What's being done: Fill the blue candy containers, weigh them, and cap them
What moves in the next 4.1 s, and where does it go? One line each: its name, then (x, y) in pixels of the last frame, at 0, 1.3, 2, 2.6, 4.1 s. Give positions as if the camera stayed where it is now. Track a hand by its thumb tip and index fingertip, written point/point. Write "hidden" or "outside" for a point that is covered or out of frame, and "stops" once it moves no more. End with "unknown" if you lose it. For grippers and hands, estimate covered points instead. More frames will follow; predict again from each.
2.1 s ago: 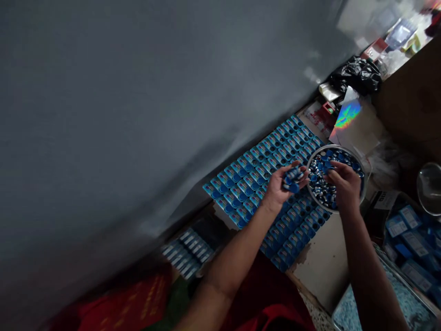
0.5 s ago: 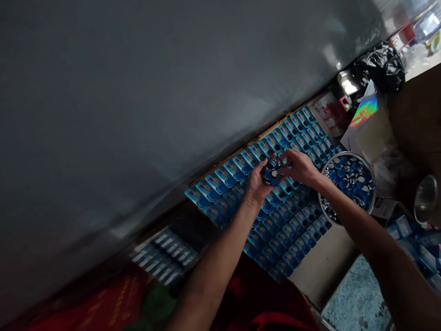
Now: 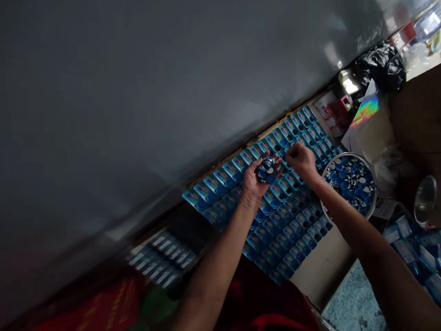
handful of blue and silver caps: (268, 170) (260, 178) (250, 181) (251, 189) (237, 182)
left hand: (261, 160)/(269, 151) (253, 168)/(260, 160) (242, 171)/(248, 161) (245, 178)/(251, 169) (227, 170)/(231, 162)
right hand: (286, 157)/(285, 155) (274, 165)/(269, 163) (267, 157)/(271, 156) (258, 184)/(261, 188) (266, 155)/(266, 147)

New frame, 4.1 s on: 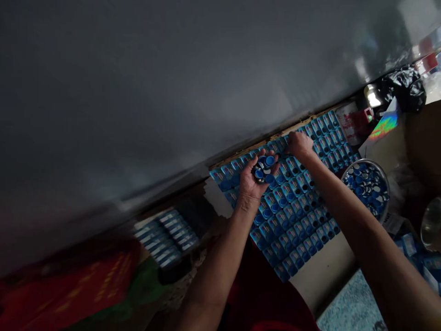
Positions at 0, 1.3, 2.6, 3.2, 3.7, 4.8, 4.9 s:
handful of blue and silver caps: (263, 169) (252, 172) (287, 170) (289, 174) (285, 182) stops
left hand: (257, 157)/(262, 150) (245, 161)/(251, 154) (287, 159)/(290, 155) (289, 161)/(293, 156) (285, 172)/(290, 166) stops
right hand: (290, 151)/(291, 144) (282, 153)/(280, 151) (322, 154)/(318, 153) (316, 157)/(316, 152) (296, 178)/(295, 176) (294, 179)/(292, 177) (298, 179)/(297, 177)

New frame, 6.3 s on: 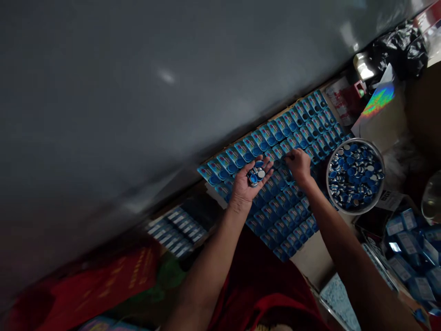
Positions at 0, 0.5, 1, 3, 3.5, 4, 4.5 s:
metal bowl of blue caps: (356, 176) (356, 176) (356, 176) hidden (262, 179) (249, 178) (249, 178)
handful of blue and silver caps: (256, 174) (262, 178) (260, 183) (302, 191) (201, 221) (232, 257) (308, 202)
left hand: (254, 162)/(259, 158) (260, 168)/(265, 164) (260, 170)/(267, 164) (307, 180)/(312, 176) (204, 207)/(205, 200) (235, 243)/(234, 239) (307, 191)/(313, 187)
right hand: (288, 158)/(286, 158) (278, 162)/(274, 159) (283, 162)/(278, 161) unknown

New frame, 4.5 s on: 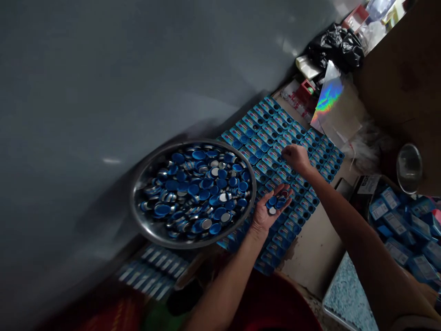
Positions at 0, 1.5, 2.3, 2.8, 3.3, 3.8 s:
handful of blue and silver caps: (276, 203) (276, 203) (271, 202) (269, 203) (269, 209) (267, 211)
left hand: (273, 192)/(280, 186) (273, 190)/(279, 182) (267, 188)/(273, 180) (264, 191)/(273, 182) (262, 195)/(272, 193) (262, 197)/(270, 189)
right hand: (285, 155)/(282, 154) (278, 165)/(275, 163) (280, 194)/(277, 195) (271, 170)/(269, 164) (269, 192)/(268, 191) (269, 175)/(264, 173)

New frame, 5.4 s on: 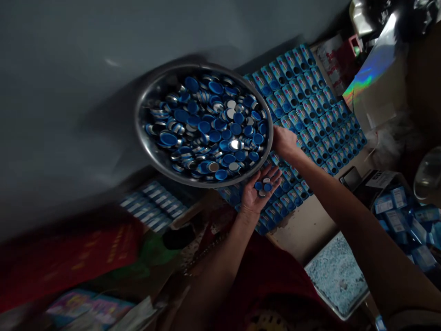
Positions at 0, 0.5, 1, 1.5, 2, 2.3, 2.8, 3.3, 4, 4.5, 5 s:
handful of blue and silver caps: (263, 187) (270, 190) (292, 189) (286, 165) (280, 173) (278, 176) (277, 171) (288, 188) (270, 185) hidden hidden
left hand: (259, 172)/(268, 164) (268, 172)/(281, 169) (292, 173)/(300, 170) (283, 146)/(296, 141) (278, 154)/(292, 148) (276, 158)/(287, 150) (275, 151)/(288, 145) (281, 167)/(298, 166) (261, 162)/(274, 154) (261, 175)/(278, 168) (262, 188)/(268, 185)
right hand: (269, 138)/(268, 138) (281, 179)/(278, 178) unknown

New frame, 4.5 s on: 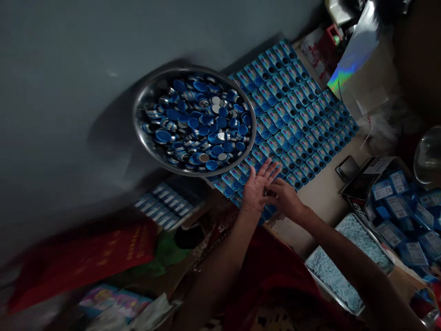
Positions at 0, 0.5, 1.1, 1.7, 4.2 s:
left hand: (251, 165)/(269, 158) (252, 176)/(259, 174) (205, 147)/(204, 144) (246, 188)/(250, 187) unknown
right hand: (263, 197)/(263, 193) (285, 152)/(281, 149) (282, 149)/(282, 142) (267, 134)/(263, 130) (178, 118)/(162, 107)

